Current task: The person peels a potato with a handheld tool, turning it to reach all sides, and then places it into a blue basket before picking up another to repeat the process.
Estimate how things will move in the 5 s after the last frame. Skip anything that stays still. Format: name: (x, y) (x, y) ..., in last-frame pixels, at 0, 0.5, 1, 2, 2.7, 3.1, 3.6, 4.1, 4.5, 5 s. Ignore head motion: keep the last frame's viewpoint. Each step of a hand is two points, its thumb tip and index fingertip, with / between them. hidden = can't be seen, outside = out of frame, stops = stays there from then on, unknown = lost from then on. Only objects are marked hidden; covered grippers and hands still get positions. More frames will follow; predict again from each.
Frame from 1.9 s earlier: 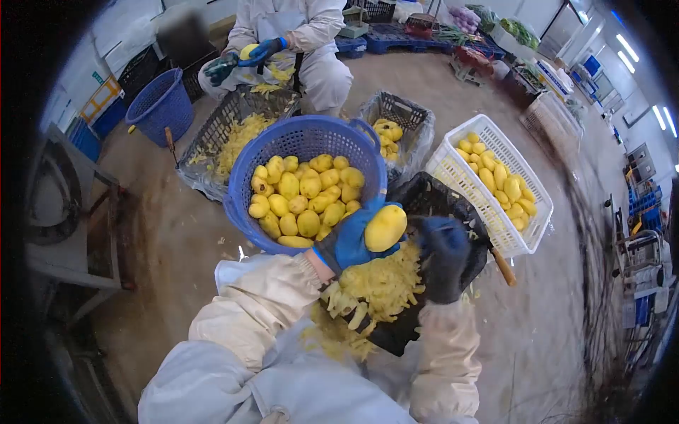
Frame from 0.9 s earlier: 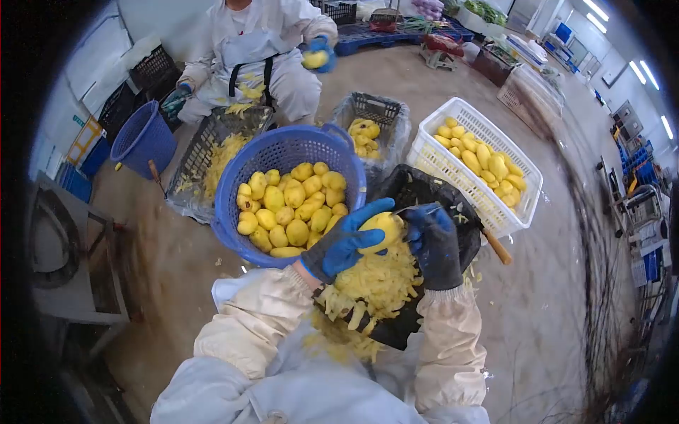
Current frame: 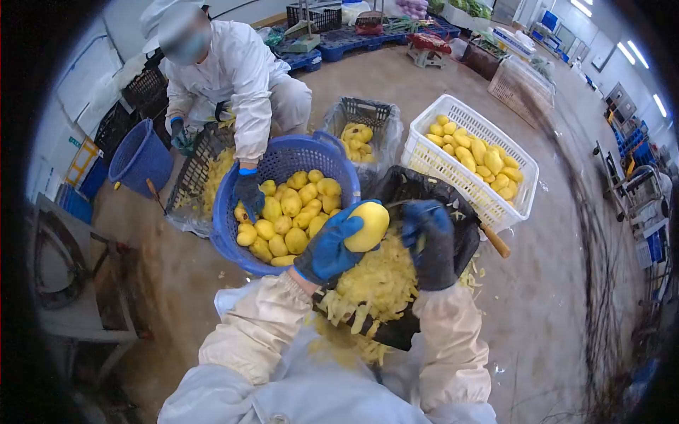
oblong yellow potato: (366, 227) (364, 230) (359, 234) (370, 251) (357, 227) (353, 222) (350, 220) (343, 212) (350, 216) (369, 243)
metal vegetable peeler: (402, 205) (379, 226) (377, 223) (412, 204) (361, 235) (387, 215) (366, 222) (406, 201) (388, 211) (411, 211)
left hand: (361, 222)/(381, 208) (364, 231)/(374, 212) (355, 220)/(374, 218) (364, 222)/(387, 227) (366, 243)/(367, 212) (347, 206)/(363, 207) (339, 204)/(354, 207) (330, 195)/(345, 195) (350, 208)/(362, 201) (371, 238)/(386, 216)
right hand: (413, 210)/(410, 211) (384, 227)/(382, 228) (381, 226)/(381, 225) (407, 205)/(407, 204) (371, 236)/(371, 233) (396, 218)/(393, 219) (380, 225)/(382, 222) (400, 214)/(404, 208) (395, 216)/(396, 215) (420, 206)/(415, 210)

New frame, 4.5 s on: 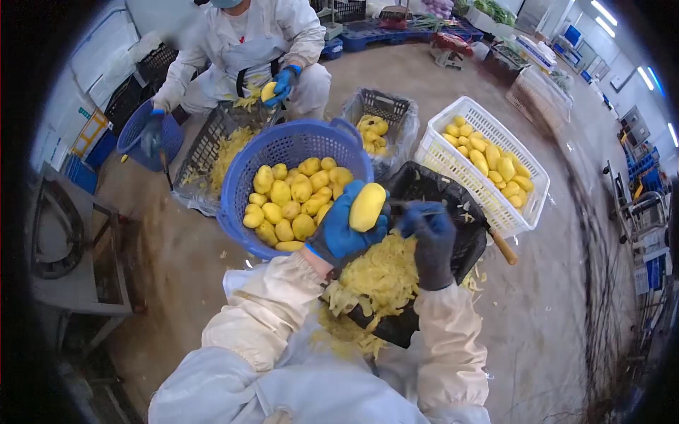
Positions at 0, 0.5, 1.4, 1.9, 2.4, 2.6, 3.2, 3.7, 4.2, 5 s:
oblong yellow potato: (367, 207) (386, 235) (384, 232) (390, 235) (369, 236) (397, 230) hidden hidden hidden hidden
metal vegetable peeler: (406, 205) (428, 208) (444, 203) (418, 215) (447, 208) (448, 209) (463, 209) (440, 205) (444, 206) (383, 215)
left hand: (368, 198)/(380, 192) (389, 231)/(405, 210) (382, 211)/(404, 201) (403, 257)/(398, 194) (370, 221)/(383, 221) (381, 209)/(402, 217) (295, 177)/(294, 176) (309, 229)/(313, 226) (306, 237)/(303, 219) (364, 203)/(388, 207)
right hand: (413, 211)/(414, 209) (438, 204)/(433, 207) (450, 202)/(444, 205) (429, 217)/(428, 217) (467, 207)/(458, 208) (467, 207)/(456, 207) (469, 215)/(472, 201) (464, 203)/(452, 203) (461, 204)/(450, 204) (387, 217)/(384, 215)

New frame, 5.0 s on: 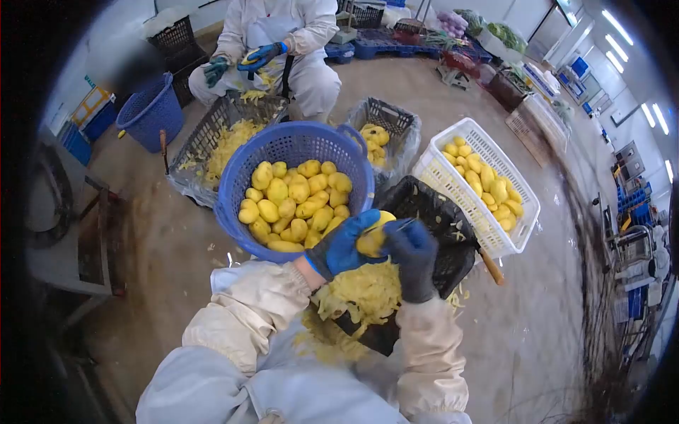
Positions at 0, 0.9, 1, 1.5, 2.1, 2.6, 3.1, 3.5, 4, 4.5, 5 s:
large round yellow potato: (375, 233) (374, 230) (378, 233) (371, 219) (368, 215) (373, 219) (381, 229) (387, 233) (393, 240) (392, 240) (389, 226)
metal vegetable peeler: (389, 228) (377, 231) (397, 228) (377, 225) (376, 227) (432, 223) (419, 218) (402, 233) (411, 230) (413, 228) (438, 224)
left hand: (370, 214)/(392, 220) (367, 210)/(387, 215) (371, 214)/(392, 219) (359, 200)/(378, 202) (358, 195)/(373, 198) (362, 201)/(377, 200) (372, 204)/(391, 208) (376, 212)/(399, 218) (401, 256)/(403, 211) (399, 261)/(406, 211) (394, 243)/(396, 198)
right hand: (393, 230)/(390, 228) (384, 238)/(386, 235) (407, 226)/(406, 225) (380, 234)/(383, 230) (380, 237)/(384, 232) (434, 219)/(435, 216) (418, 228)/(413, 224) (419, 226)/(414, 225) (441, 221)/(432, 225) (427, 226)/(426, 232) (450, 225)/(445, 222)

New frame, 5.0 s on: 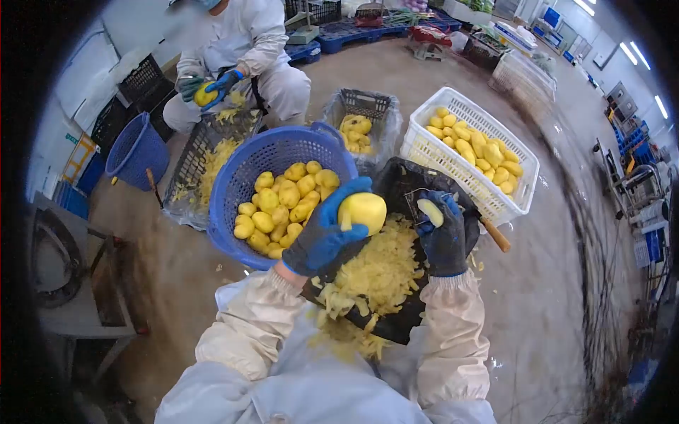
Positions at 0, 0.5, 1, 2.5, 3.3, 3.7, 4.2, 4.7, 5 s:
large round yellow potato: (362, 214) (367, 229) (359, 212) (360, 214) (356, 211) (360, 213) (369, 226) stops
metal vegetable peeler: (418, 200) (424, 197) (390, 206) (395, 205) (364, 209) (370, 208) (424, 199) (424, 197) (395, 209)
left hand: (369, 230)/(366, 184) (354, 211)/(375, 202) (344, 199)/(366, 194) (349, 199)/(366, 199) (343, 197)/(361, 195) (347, 201)/(367, 194) (366, 219)/(377, 198) (352, 216)/(386, 209) (361, 217)/(384, 206)
right hand: (431, 199)/(426, 197) (429, 194)/(425, 194) (402, 211)/(400, 210) (391, 210)/(393, 206) (387, 210)/(385, 211) (385, 206)/(380, 209) (432, 196)/(431, 198) (427, 191)/(423, 194) (420, 199)/(411, 202)

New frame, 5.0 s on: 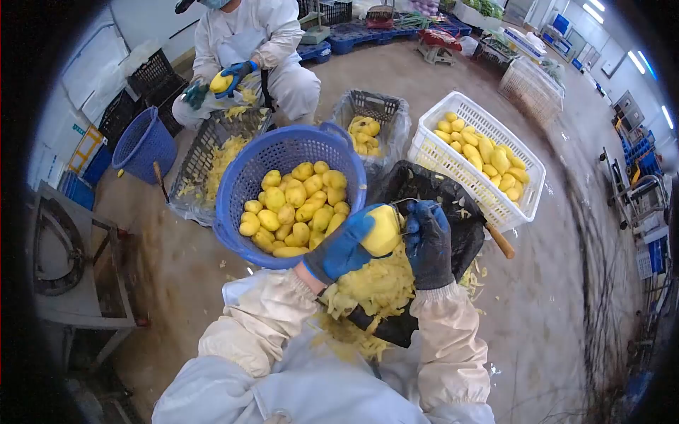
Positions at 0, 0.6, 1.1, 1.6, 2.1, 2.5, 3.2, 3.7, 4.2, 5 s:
large round yellow potato: (380, 230) (380, 229) (367, 214) (373, 218) (371, 221) (369, 213) (368, 209) (364, 212) (367, 233) (506, 157)
metal vegetable peeler: (402, 212) (405, 210) (405, 207) (419, 205) (379, 216) (363, 224) (414, 201) (401, 220) (436, 202) (462, 201)
left hand: (369, 219)/(392, 209) (391, 251)/(387, 199) (354, 199)/(369, 187) (358, 200)/(379, 193) (370, 227)/(372, 199) (351, 194)/(372, 197) (354, 194)/(370, 189) (348, 193)/(378, 193) (362, 205)/(393, 206) (403, 141)/(415, 138)
right hand: (427, 203)/(418, 206) (418, 204)/(413, 209) (417, 209)/(411, 212) (434, 201)/(427, 202) (392, 222)/(391, 219) (375, 228)/(376, 223) (430, 200)/(425, 200) (407, 210)/(405, 212) (449, 198)/(441, 196) (475, 210)/(472, 197)

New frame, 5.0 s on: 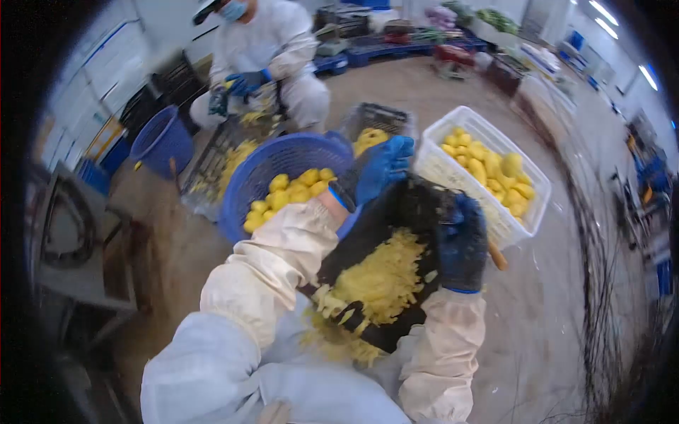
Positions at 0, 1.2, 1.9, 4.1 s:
yellow potato: hidden (315, 195) (354, 232) (349, 220)
metal vegetable peeler: (446, 206) (404, 201) (395, 203) (353, 220)
left hand: (391, 147)/(406, 146) (312, 200)/(319, 191) (345, 209)/(370, 213) (341, 200)/(364, 206)
right hand: (458, 214)/(457, 202) (420, 199)/(411, 199) (395, 206)/(395, 208) (369, 213)/(367, 216)

